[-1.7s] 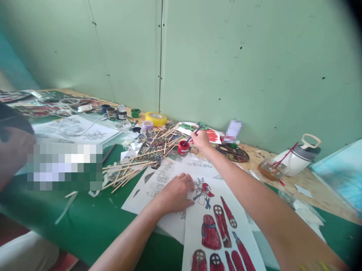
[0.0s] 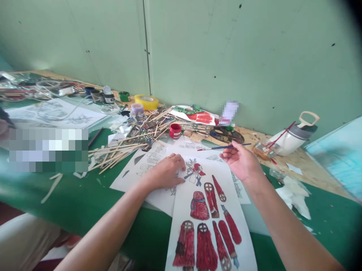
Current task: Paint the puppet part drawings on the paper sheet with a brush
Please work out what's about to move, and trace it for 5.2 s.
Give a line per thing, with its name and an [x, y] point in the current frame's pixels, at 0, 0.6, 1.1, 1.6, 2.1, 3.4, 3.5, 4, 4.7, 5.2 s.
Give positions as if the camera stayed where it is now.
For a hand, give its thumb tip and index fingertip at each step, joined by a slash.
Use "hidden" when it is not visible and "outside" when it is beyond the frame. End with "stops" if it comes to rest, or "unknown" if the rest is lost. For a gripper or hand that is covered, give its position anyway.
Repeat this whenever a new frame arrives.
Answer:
blue-handled paintbrush: [224, 147] [235, 163] [225, 166] [223, 166] [225, 165] [229, 164] [231, 162] [229, 163] stops
right hand: [231, 140]/[231, 146] [232, 160]/[227, 162] [221, 165]/[217, 167] [221, 165]/[216, 166] [222, 163]/[217, 165] [225, 161]/[220, 164] [228, 160]/[224, 163] [226, 161]/[222, 164] [225, 162]/[221, 166] [224, 163]/[220, 166]

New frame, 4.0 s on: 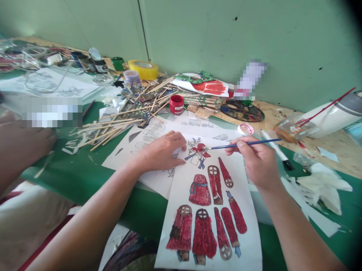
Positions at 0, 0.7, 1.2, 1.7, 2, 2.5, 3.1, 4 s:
right hand: [237, 141]/[231, 145] [235, 143]/[229, 148] [234, 143]/[228, 147] [232, 145]/[226, 149] [232, 145]/[226, 149] [232, 146]/[225, 150] [232, 145]/[227, 149] [236, 142]/[231, 147]

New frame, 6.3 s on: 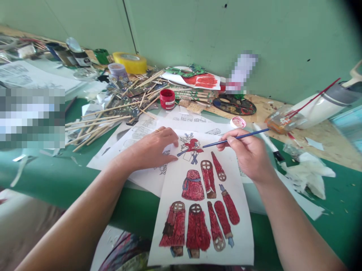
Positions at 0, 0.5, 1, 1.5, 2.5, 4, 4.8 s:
blue-handled paintbrush: [231, 139] [237, 138] [233, 140] [241, 138] [241, 136] [238, 137] [236, 138]
right hand: [228, 138]/[222, 142] [231, 136]/[226, 140] [227, 138]/[221, 144] [234, 135]/[228, 139] [237, 132]/[232, 137] [236, 134]/[231, 138] [231, 135]/[227, 140]

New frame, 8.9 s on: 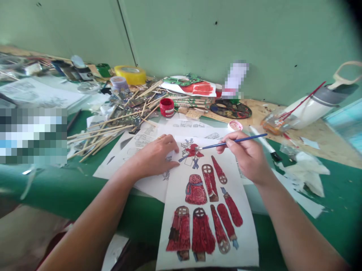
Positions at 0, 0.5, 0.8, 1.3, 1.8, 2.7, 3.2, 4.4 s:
blue-handled paintbrush: [231, 142] [232, 141] [229, 143] [229, 143] [228, 144] [225, 145] [228, 143] [221, 145]
right hand: [226, 140]/[223, 145] [228, 138]/[223, 142] [224, 141]/[220, 145] [224, 141]/[219, 146] [222, 142]/[217, 147] [220, 143]/[215, 147] [223, 141]/[218, 145] [217, 144]/[212, 146]

